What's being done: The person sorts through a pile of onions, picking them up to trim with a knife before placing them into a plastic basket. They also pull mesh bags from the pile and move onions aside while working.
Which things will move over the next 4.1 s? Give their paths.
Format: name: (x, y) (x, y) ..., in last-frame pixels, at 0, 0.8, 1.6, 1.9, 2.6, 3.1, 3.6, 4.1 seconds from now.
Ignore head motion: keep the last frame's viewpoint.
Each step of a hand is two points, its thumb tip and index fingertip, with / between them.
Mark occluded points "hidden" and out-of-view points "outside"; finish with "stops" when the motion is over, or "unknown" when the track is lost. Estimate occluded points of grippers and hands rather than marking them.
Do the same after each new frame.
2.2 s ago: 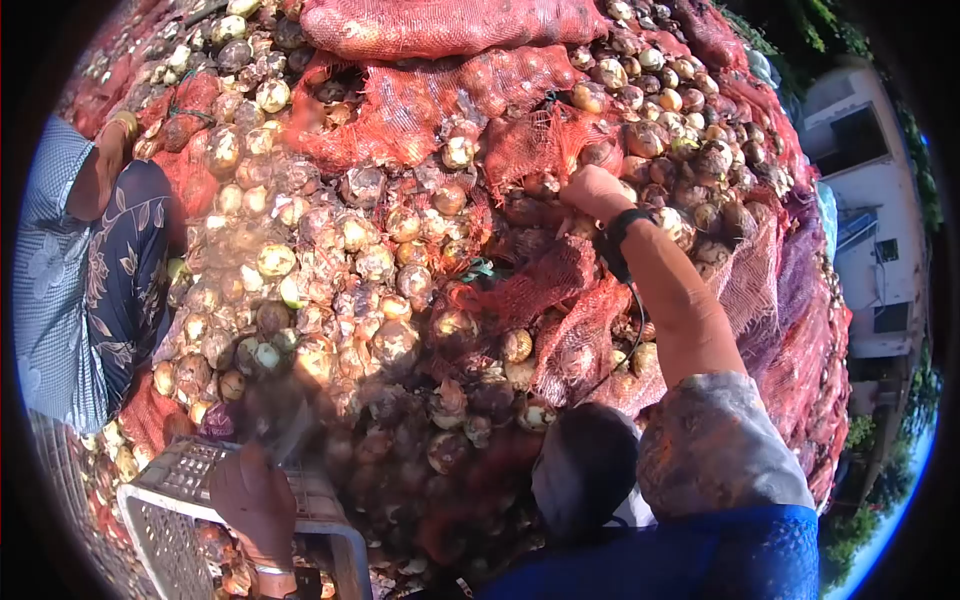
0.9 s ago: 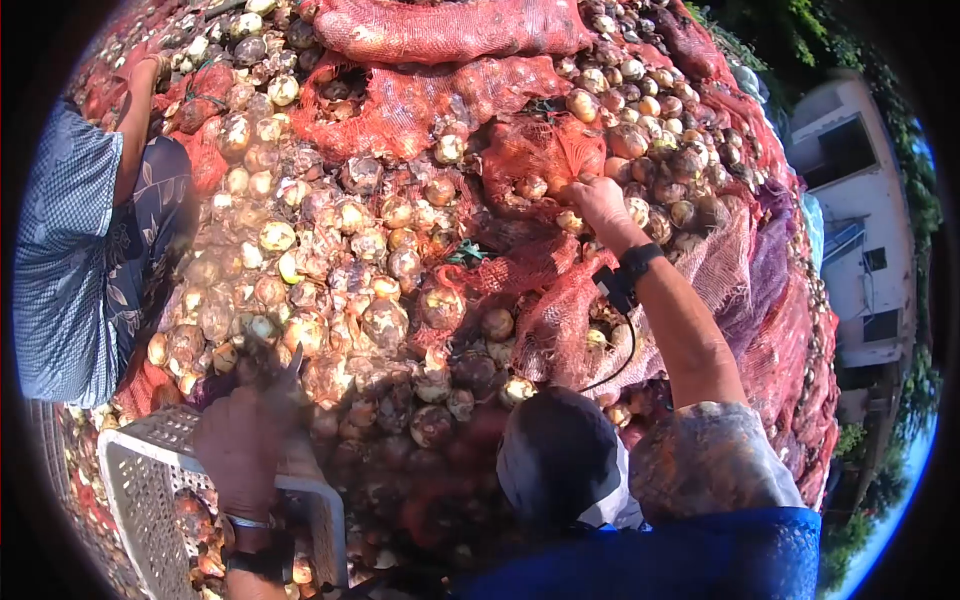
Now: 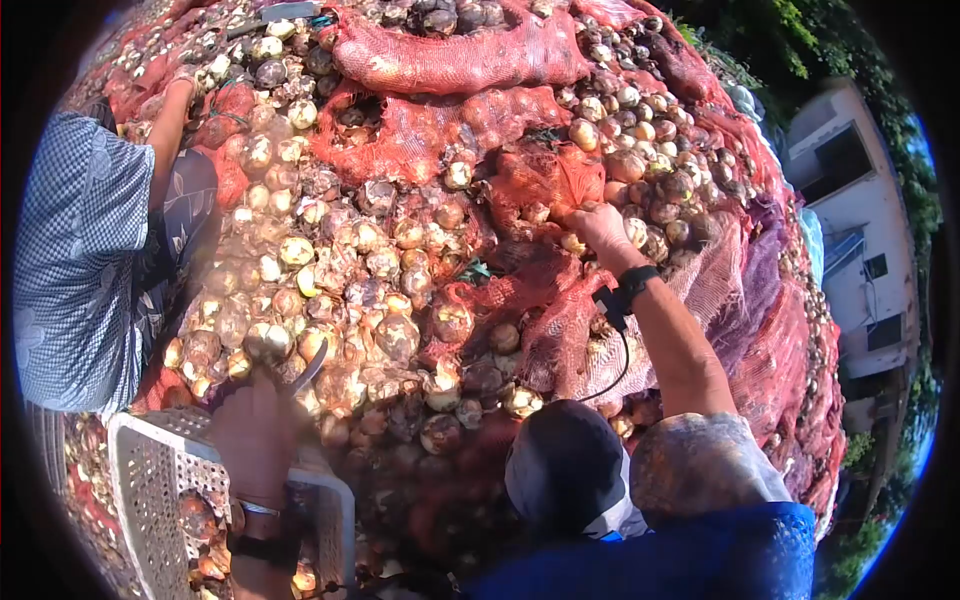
curved knife: (306, 371) hidden (306, 406) (315, 420) (314, 414) (309, 404) hidden hidden
left hand: (266, 412)/(262, 385) (269, 424)/(266, 408) (276, 429)/(271, 412) (280, 430)/(280, 403) (296, 427)/(291, 416) (294, 422)/(291, 410) (294, 436)/(285, 418) (335, 351)/(312, 348)
right hand: (568, 226)/(564, 220) (568, 254)/(572, 247) (547, 224)/(550, 222) (542, 223)/(545, 225) (549, 268)/(543, 239) (546, 264)/(542, 238) (611, 236)/(601, 198) (689, 228)/(687, 208)

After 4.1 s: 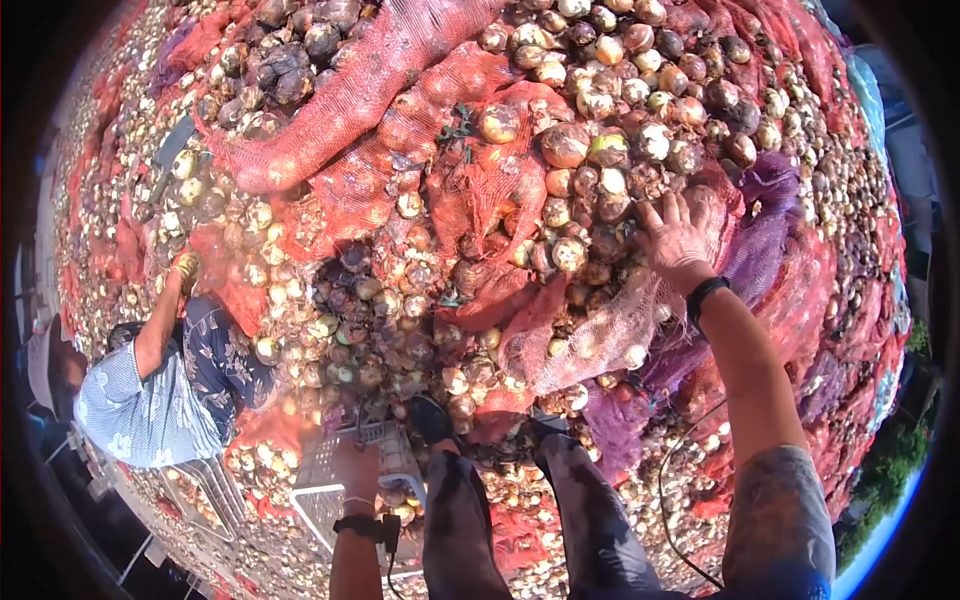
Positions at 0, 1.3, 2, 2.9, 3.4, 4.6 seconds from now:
curved knife: hidden (448, 138) (446, 156) (456, 268) (455, 188) (467, 266)
red mesh bag with green tie: (487, 180) (487, 180) (503, 191) (508, 271) (508, 191) (527, 251)
left hand: (368, 444)/(359, 442) (462, 159)/(461, 153) (458, 178)/(456, 177) (475, 296)/(473, 288) (474, 203)/(470, 199) (487, 295)/(485, 290)
right hand: (643, 236)/(646, 201) (639, 209)/(644, 196) (468, 249)/(487, 223) (511, 397)/(513, 382) (481, 273)/(490, 273) (515, 401)/(520, 388)

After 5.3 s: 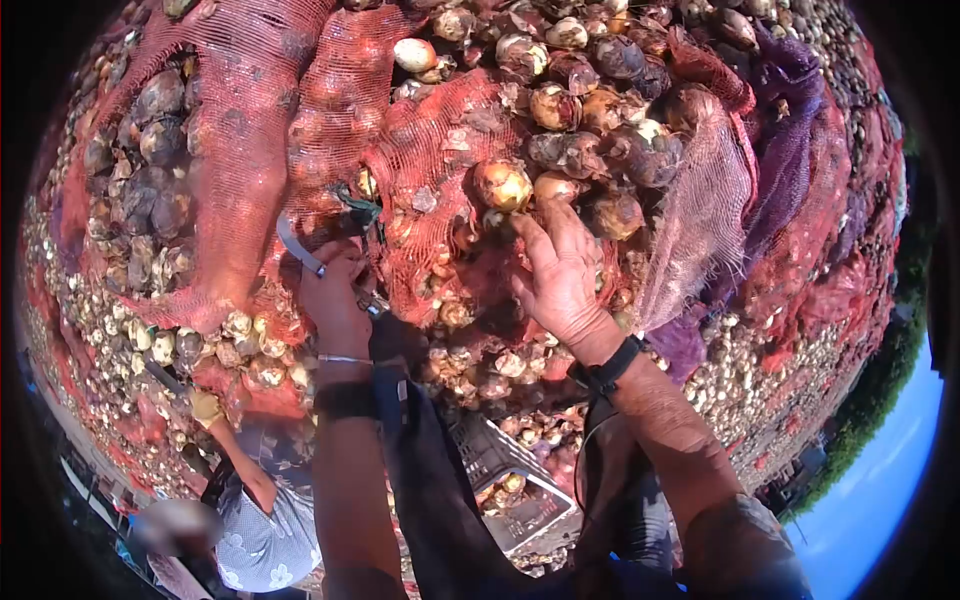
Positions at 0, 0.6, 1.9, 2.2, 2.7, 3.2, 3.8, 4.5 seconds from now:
curved knife: (305, 255) (397, 375) (469, 430) (495, 449) (511, 507) (465, 413) (481, 391) (473, 374)
large brown onion: (502, 184) hidden (667, 406) (635, 500) hidden hidden hidden hidden
small dark mottled onion: hidden hidden hidden hidden hidden (640, 150) (590, 482) hidden
left hand: (349, 259)/(340, 248) (424, 404)/(427, 382) (484, 465)/(486, 444) (508, 480)/(506, 459) (528, 533)/(523, 509) (490, 450)/(487, 430) (504, 426)/(501, 409) (494, 410)/(492, 392)
right hand: (511, 271)/(509, 218) (495, 200)/(480, 154) (677, 417)/(672, 370) (620, 514)/(630, 476) (601, 466)/(613, 450) (637, 171)/(661, 129) (577, 499)/(598, 461) (663, 173)/(685, 154)

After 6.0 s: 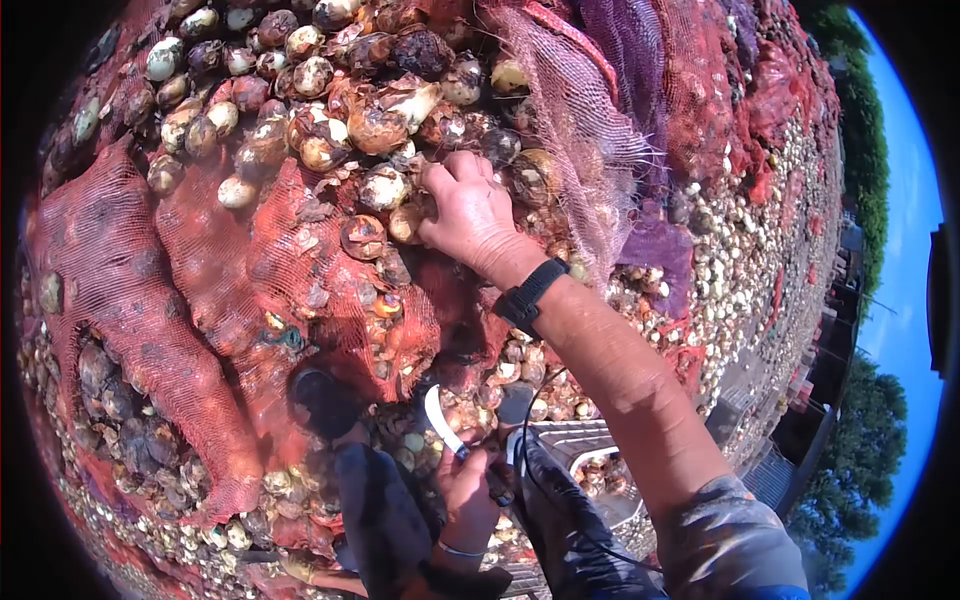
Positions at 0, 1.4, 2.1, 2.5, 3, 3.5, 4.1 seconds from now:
curved knife: (447, 430) (507, 408) hidden hidden (696, 510) (540, 479) (452, 429)
left hand: (484, 452)/(477, 432) (531, 435)/(525, 418) (554, 570)/(552, 548) (674, 543)/(675, 520) (669, 553)/(667, 537) (568, 502)/(547, 488) (481, 461)/(469, 447)
right hand: (429, 222)/(432, 181) (678, 270)/(670, 261) (588, 577)/(583, 568) (610, 584)/(608, 577) (623, 539)/(619, 535) (645, 415)/(643, 394) (352, 148)/(335, 123)

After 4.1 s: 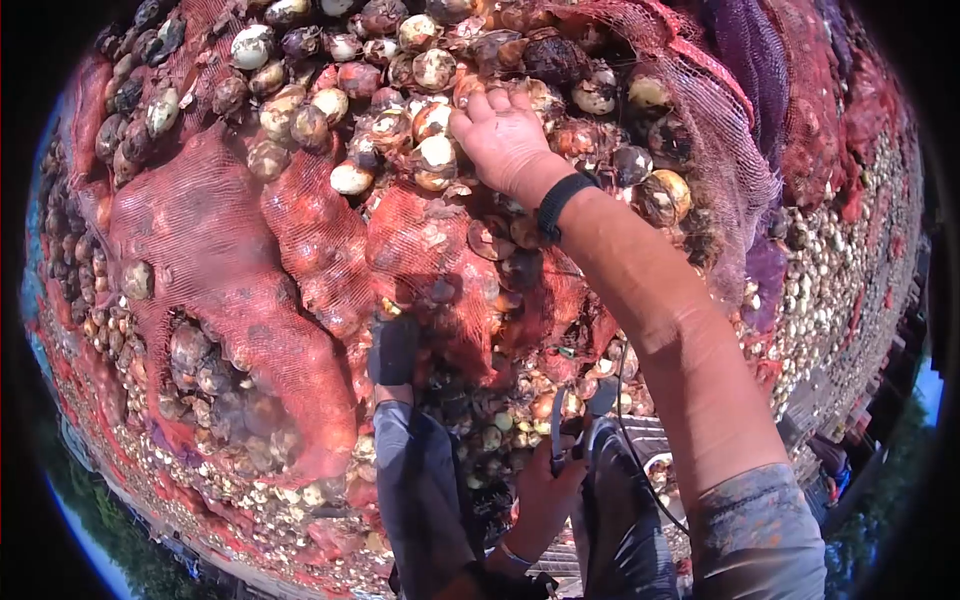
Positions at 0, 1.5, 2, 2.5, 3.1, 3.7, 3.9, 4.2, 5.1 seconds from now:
curved knife: (558, 427) (511, 422) (499, 423) (506, 419) (514, 414) (518, 412) (517, 412) (532, 410) (506, 406)
yellow onion with dark patch: (662, 196) (610, 180) (346, 183) stops
reddish-brown onion with loose skin: hidden hidden hidden (615, 208) (601, 205) (602, 214) (640, 221) (698, 312) hidden
left hand: (579, 460)/(569, 445) (547, 446)/(538, 428) (537, 450)/(527, 430) (542, 444)/(536, 428) (544, 440)/(540, 425) (548, 436)/(543, 418) (546, 437)/(541, 420) (562, 436)/(557, 420) (542, 433)/(533, 414)
right hand: (484, 150)/(464, 123) (594, 224)/(631, 193) (618, 214)/(624, 173) (609, 229)/(616, 185) (611, 237)/(599, 182) (614, 245)/(602, 190) (647, 224)/(644, 195) (712, 328)/(708, 292) (562, 309)/(555, 278)

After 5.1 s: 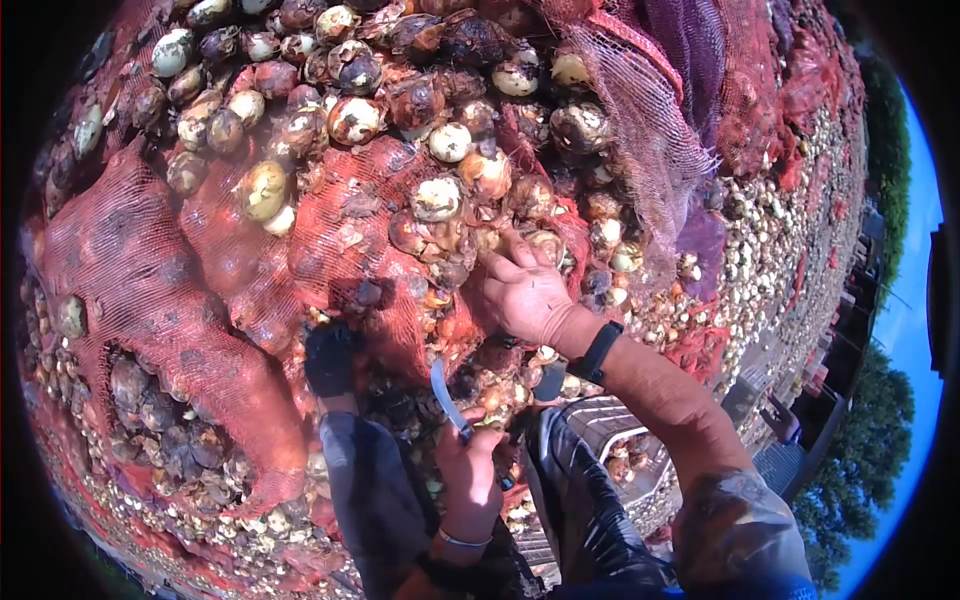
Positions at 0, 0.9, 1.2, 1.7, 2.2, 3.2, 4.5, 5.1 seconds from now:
curved knife: (450, 406) (472, 409) (478, 409) (454, 411) (360, 419) (419, 411) (358, 396) (410, 403)
small orange onion: (485, 172) (631, 295) (674, 482) hidden hidden hidden hidden hidden
left hand: (493, 431)/(479, 412) (511, 430)/(498, 412) (518, 430)/(505, 412) (497, 432)/(483, 413) (403, 434)/(394, 420) (470, 432)/(452, 415) (406, 414)/(398, 398) (457, 418)/(445, 400)
right hand: (496, 299)/(485, 267) (616, 322)/(629, 276) (674, 454)/(671, 455) (620, 338)/(624, 292) (260, 233)/(247, 204) (557, 289)/(553, 248) (421, 168)/(430, 140) (495, 187)/(493, 141)

